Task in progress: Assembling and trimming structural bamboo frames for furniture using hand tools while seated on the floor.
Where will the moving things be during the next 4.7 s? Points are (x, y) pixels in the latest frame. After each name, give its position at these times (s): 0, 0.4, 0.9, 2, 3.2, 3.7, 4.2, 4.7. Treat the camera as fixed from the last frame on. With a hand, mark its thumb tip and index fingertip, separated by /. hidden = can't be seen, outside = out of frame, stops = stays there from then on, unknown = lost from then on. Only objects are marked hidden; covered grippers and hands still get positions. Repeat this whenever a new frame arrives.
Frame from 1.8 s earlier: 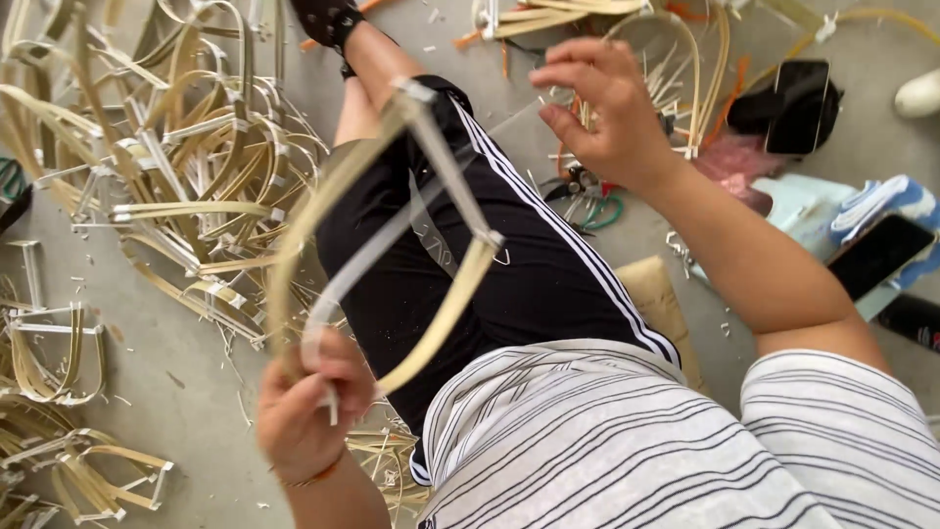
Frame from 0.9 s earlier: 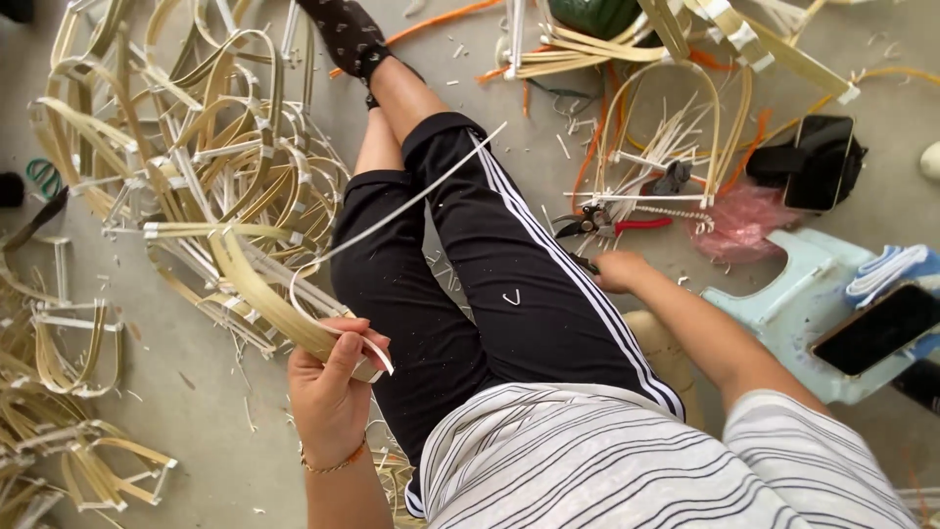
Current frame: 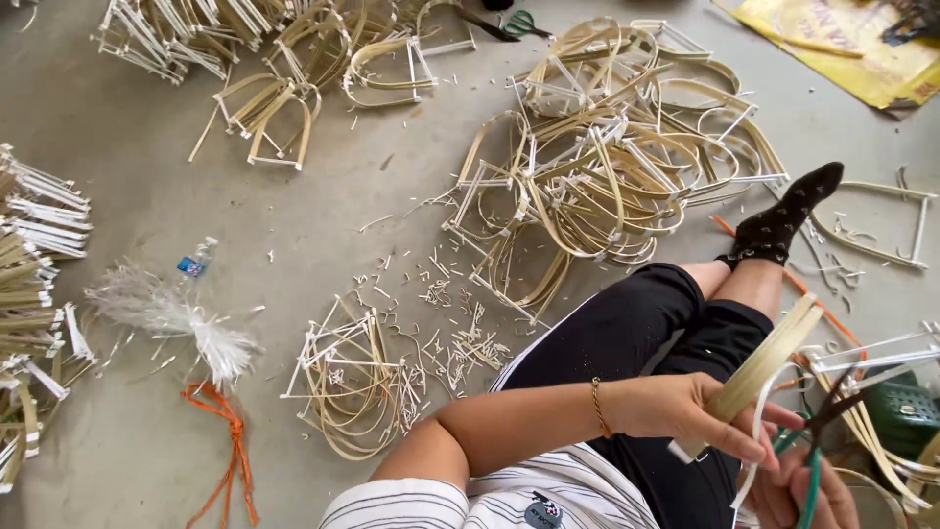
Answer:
U-shaped bamboo frame with white crossbar: (752, 375) (737, 313) (654, 305) (721, 318) (730, 395) (726, 416) (725, 414) (725, 425)
white binding strip: (764, 400) (739, 421) (724, 305) (776, 355) outside outside (912, 462) (818, 428)
green-handled scissors: (815, 433) (798, 452) (736, 467) (739, 501) (738, 516) stops
left hand: (742, 448)/(755, 453) (733, 439)/(737, 445) (698, 346)/(708, 352) (723, 401)/(735, 408) (736, 359)/(714, 378) (707, 368)/(687, 388) (695, 368)/(670, 388) (687, 377)/(662, 396)
right hand: (822, 484)/(791, 490) (821, 482)/(793, 506) (710, 465)/(725, 424) (736, 502)/(767, 484) outside outside (905, 484)/(895, 492) (880, 494)/(871, 513)

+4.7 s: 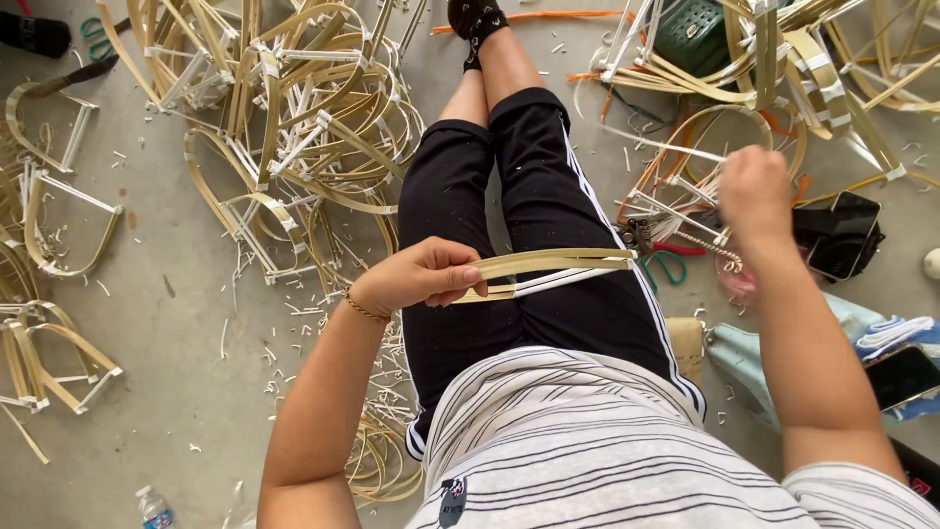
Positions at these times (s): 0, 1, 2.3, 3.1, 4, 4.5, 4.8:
white binding strip: (654, 144) (593, 182) (611, 204) (598, 175) (603, 186) (673, 274) (619, 327)
left hand: (477, 269)/(482, 294) (502, 292)/(494, 305) (526, 309)/(509, 302) (527, 296)/(525, 306) (524, 299)/(523, 270) (512, 271)/(507, 246) (513, 274)/(508, 251)
right hand: (726, 155)/(734, 172) (568, 228)/(560, 238) (575, 232)/(563, 232) (571, 231)/(561, 236) (562, 218)/(552, 223) (561, 294)/(567, 290) (527, 277)/(527, 288)

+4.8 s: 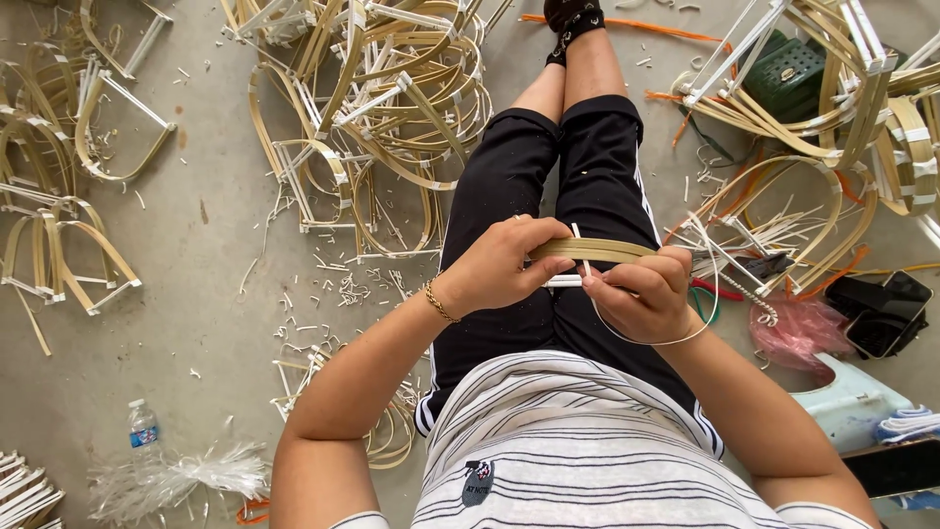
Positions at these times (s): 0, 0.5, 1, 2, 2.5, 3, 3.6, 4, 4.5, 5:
U-shaped bamboo frame with white crossbar: (587, 256) (585, 252) (589, 263) (584, 243) (594, 256) (612, 270) (582, 271) (584, 252) (596, 268) (601, 264)
white binding strip: (668, 341) (654, 331) (714, 316) (628, 192) (548, 218) (513, 252) (588, 307) (566, 258) (666, 239) (612, 189)
left hand: (570, 265)/(569, 242) (569, 264)/(576, 230) (578, 272)/(599, 245) (573, 254)/(572, 240) (575, 267)/(578, 244) (575, 285)/(580, 254) (566, 271)/(558, 280) (566, 246)/(565, 258) (578, 287)/(573, 260) (560, 270)/(564, 243)
right hand: (582, 272)/(583, 282) (580, 262)/(581, 271) (596, 269)/(612, 257) (576, 280)/(566, 275) (598, 215)/(599, 222) (574, 211)/(587, 226) (596, 269)/(593, 288) (569, 284)/(561, 284) (582, 202)/(592, 216) (655, 153)/(667, 171)

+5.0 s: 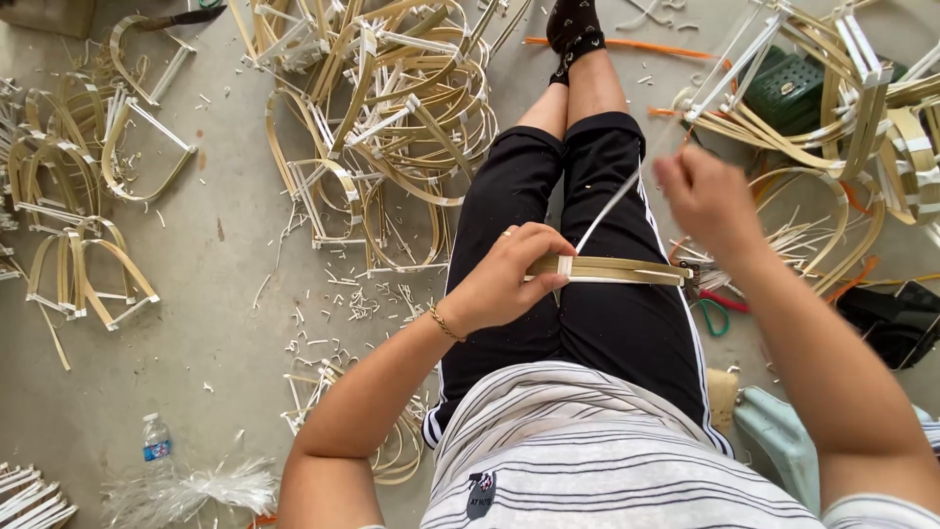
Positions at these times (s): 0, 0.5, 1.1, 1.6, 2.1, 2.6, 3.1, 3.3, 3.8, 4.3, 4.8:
U-shaped bamboo frame with white crossbar: (605, 270) (589, 275) (614, 265) (578, 213) (534, 196) (597, 224) (580, 222) (581, 221) (574, 210) (596, 220) (514, 176)
white binding strip: (617, 198) (621, 330) (668, 194) (559, 234) (593, 232) (668, 196) (653, 202) (654, 209) (635, 255) (580, 258) (649, 392)
left hand: (565, 276)/(569, 250) (576, 288)/(577, 264) (557, 270)/(584, 248) (541, 243)/(560, 238) (514, 254)/(531, 250) (527, 255)/(564, 268) (542, 264)/(564, 271) (545, 264)/(567, 274) (535, 253)/(555, 262) (538, 252)/(558, 263) (542, 227)/(563, 233)
right hand: (658, 163)/(670, 181) (594, 298)/(598, 289) (600, 213)/(602, 225) (589, 260)/(588, 246) (804, 203)/(804, 199) (573, 248)/(574, 241) (570, 277)/(565, 258) (572, 270)/(574, 251) (555, 289)/(557, 255) (579, 312)/(579, 303) (567, 302)/(560, 281)

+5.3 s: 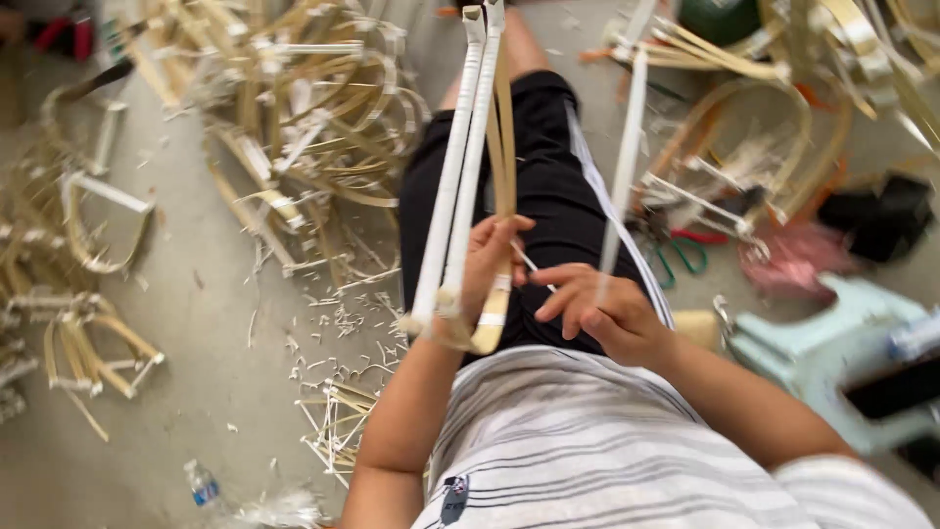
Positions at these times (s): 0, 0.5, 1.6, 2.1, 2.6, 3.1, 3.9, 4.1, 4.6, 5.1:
U-shaped bamboo frame with white crossbar: (477, 191) (428, 156) (487, 216) (512, 213) (512, 183) (582, 211) (491, 168) (256, 93) (243, 132) (243, 132)
white binding strip: (617, 206) (612, 206) (626, 199) (611, 175) (586, 104) stops
green-handled scissors: (676, 256) (676, 256) (642, 265) (644, 269) (663, 245) (677, 225) (683, 197) (684, 230) (693, 257) (693, 257)
U-shaped bamboo frame with white crossbar: outside outside outside outside outside outside outside outside outside (848, 17)
stacked bamboo frames with white crossbars: (683, 51) (683, 51) (683, 51) (683, 51) (683, 51) (683, 51) (683, 51) (683, 51) (683, 51) (667, 70)
left hand: (505, 220)/(526, 225) (509, 189)/(523, 203) (572, 193)/(584, 193) (576, 196)/(588, 197) (553, 202)/(563, 202) (502, 209)/(483, 190) (400, 161)/(408, 149) (278, 157)/(233, 163) (460, 218)/(425, 188) (464, 223)/(433, 195)
right hand: (576, 308)/(570, 323) (656, 250)/(677, 216) (612, 283)/(617, 250) (614, 275)/(618, 253) (626, 257)/(629, 242) (652, 218)/(656, 194) (676, 189)/(682, 163) (687, 236)/(693, 205) (776, 8)/outside (793, 46)/(826, 28)

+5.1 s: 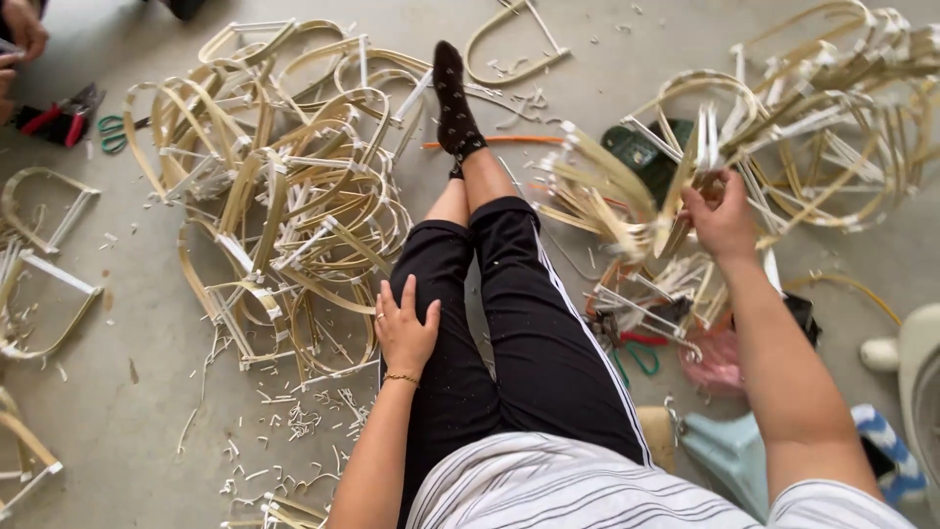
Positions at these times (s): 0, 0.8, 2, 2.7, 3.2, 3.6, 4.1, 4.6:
U-shaped bamboo frame with white crossbar: (709, 162) outside outside outside (481, 326) (370, 380) (405, 385) (411, 384)
stacked bamboo frames with white crossbars: (602, 198) (576, 210) stops
left hand: (436, 306)/(410, 278) (443, 269)/(441, 242) (566, 410)/(561, 397) (553, 376)/(538, 337) (397, 251)/(405, 242) (413, 290)/(437, 294) (459, 314)/(474, 331) (463, 321)/(481, 334)
right hand: (684, 192)/(703, 184) (634, 321)/(620, 291) (587, 382)/(600, 402) (654, 370)/(646, 360) unknown

